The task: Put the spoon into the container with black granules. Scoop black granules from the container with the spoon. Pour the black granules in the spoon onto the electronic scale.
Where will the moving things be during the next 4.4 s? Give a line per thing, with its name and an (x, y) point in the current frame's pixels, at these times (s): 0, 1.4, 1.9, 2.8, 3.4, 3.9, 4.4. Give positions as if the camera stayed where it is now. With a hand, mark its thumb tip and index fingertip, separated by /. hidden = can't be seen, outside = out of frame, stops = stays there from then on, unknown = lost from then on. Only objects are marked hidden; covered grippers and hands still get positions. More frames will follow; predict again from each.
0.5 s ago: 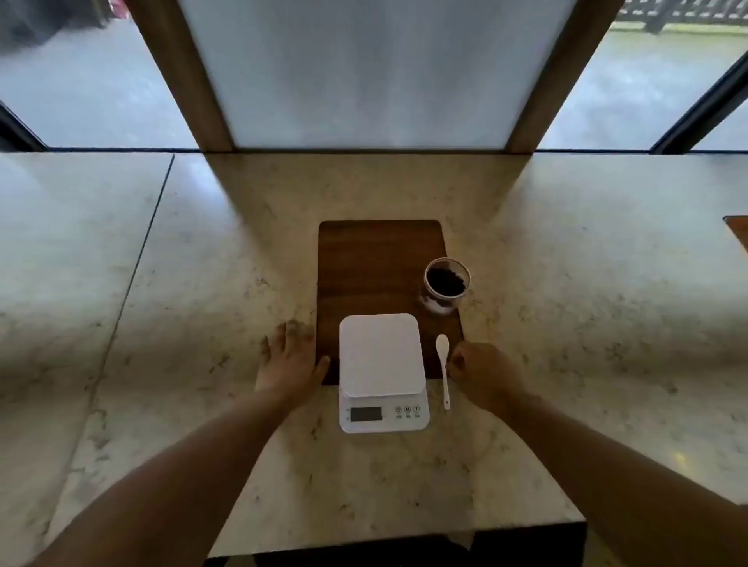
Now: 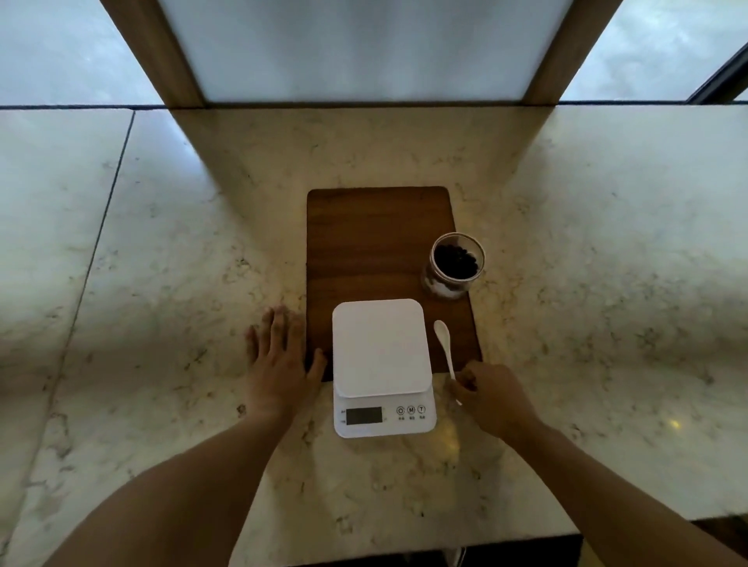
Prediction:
white plastic spoon: (448, 354) (470, 264) (470, 266) (471, 265) (476, 266) (462, 279) (416, 336)
right hand: (449, 380)/(459, 393) (491, 258)/(490, 268) (490, 259)/(483, 273) (494, 261)/(486, 276) (500, 265)/(493, 280) (488, 276)/(482, 292) (440, 329)/(438, 343)

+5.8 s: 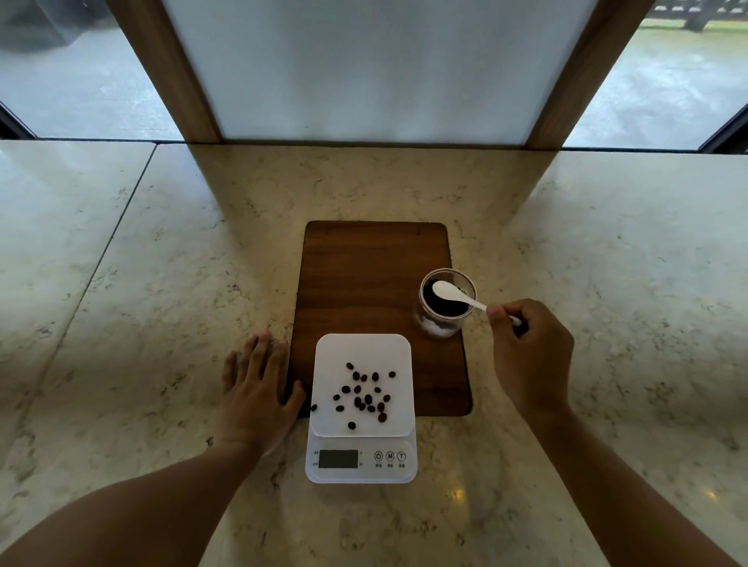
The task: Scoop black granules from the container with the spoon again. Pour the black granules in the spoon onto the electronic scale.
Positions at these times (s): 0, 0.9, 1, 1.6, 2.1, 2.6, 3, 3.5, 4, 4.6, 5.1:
white plastic spoon: (470, 300) (470, 287) (468, 293) (465, 304) (463, 301) (464, 299) (467, 300) (469, 301) (409, 355) (385, 369) (425, 356)
right hand: (495, 307)/(496, 318) (489, 285)/(494, 289) (487, 286)/(490, 291) (482, 292)/(479, 305) (480, 293)/(479, 309) (481, 295)/(485, 310) (487, 297)/(487, 308) (493, 297)/(494, 307) (433, 345)/(432, 361) (415, 366)/(410, 371) (455, 368)/(449, 367)

